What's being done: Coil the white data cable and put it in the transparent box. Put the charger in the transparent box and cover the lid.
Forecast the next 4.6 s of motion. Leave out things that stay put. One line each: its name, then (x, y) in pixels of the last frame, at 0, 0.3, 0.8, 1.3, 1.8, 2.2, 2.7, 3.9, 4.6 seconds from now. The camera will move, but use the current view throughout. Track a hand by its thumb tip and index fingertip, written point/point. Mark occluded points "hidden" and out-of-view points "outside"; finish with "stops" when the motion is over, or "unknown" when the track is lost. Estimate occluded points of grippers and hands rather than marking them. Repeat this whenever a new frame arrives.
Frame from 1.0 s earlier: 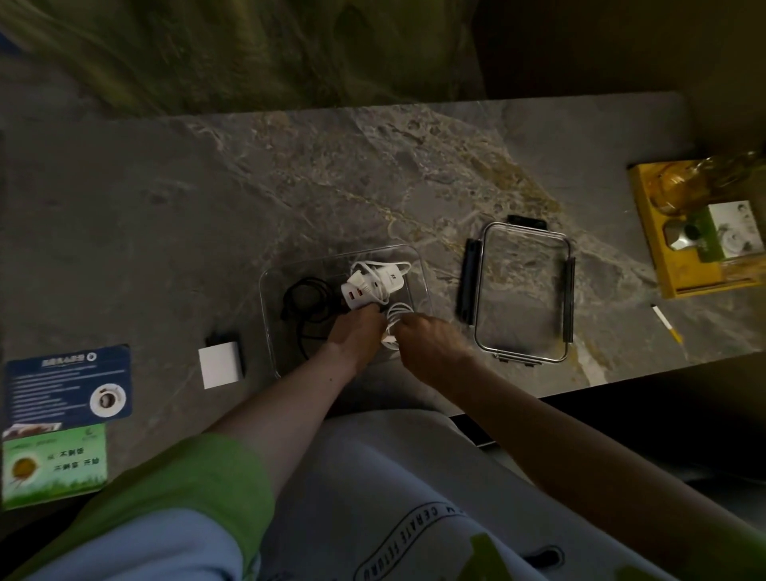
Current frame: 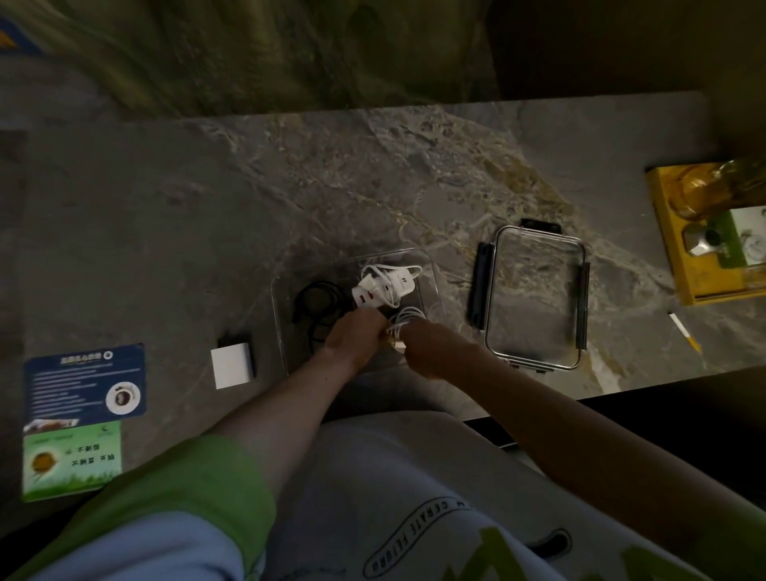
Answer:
white square charger: (232, 364) (232, 364) (229, 360) (230, 330) (334, 312) (330, 313) stops
transparent lid with black latches: (535, 297) (535, 297) (535, 297) (535, 297) (535, 297) (535, 297) (535, 297) (563, 244) (444, 241)
left hand: (391, 332)/(391, 338) (395, 328)/(396, 323) (258, 351)/(225, 324) (251, 344)/(223, 304) (344, 335)/(335, 293) (348, 335)/(331, 294) (459, 296)/(457, 262) (501, 245)/(503, 235) (407, 305)/(422, 277)
right hand: (413, 348)/(392, 338) (418, 336)/(410, 338) (385, 337)/(375, 320) (401, 340)/(390, 319) (419, 344)/(406, 326) (436, 346)/(423, 323) (556, 321)/(565, 295) (609, 290)/(608, 273) (482, 197)/(454, 193)

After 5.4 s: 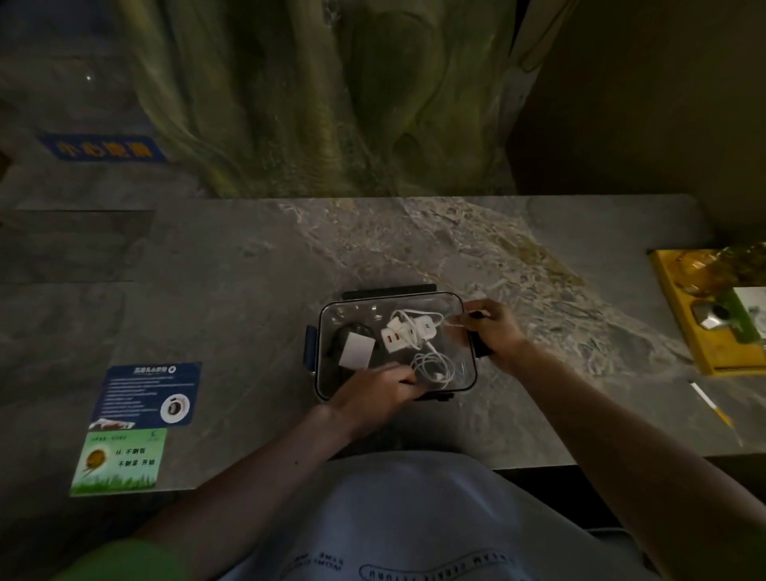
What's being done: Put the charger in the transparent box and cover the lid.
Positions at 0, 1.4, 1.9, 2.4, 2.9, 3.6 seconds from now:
left hand: (411, 397)/(428, 386) (321, 353)/(316, 339) (328, 355)/(310, 314) (323, 326)/(310, 338) (324, 327)/(324, 341) (385, 361)/(368, 288)
right hand: (458, 322)/(462, 313) (458, 336)/(465, 332) (454, 336)/(464, 315) (449, 306)/(437, 328) (452, 313)/(434, 326) (410, 382)/(427, 314)

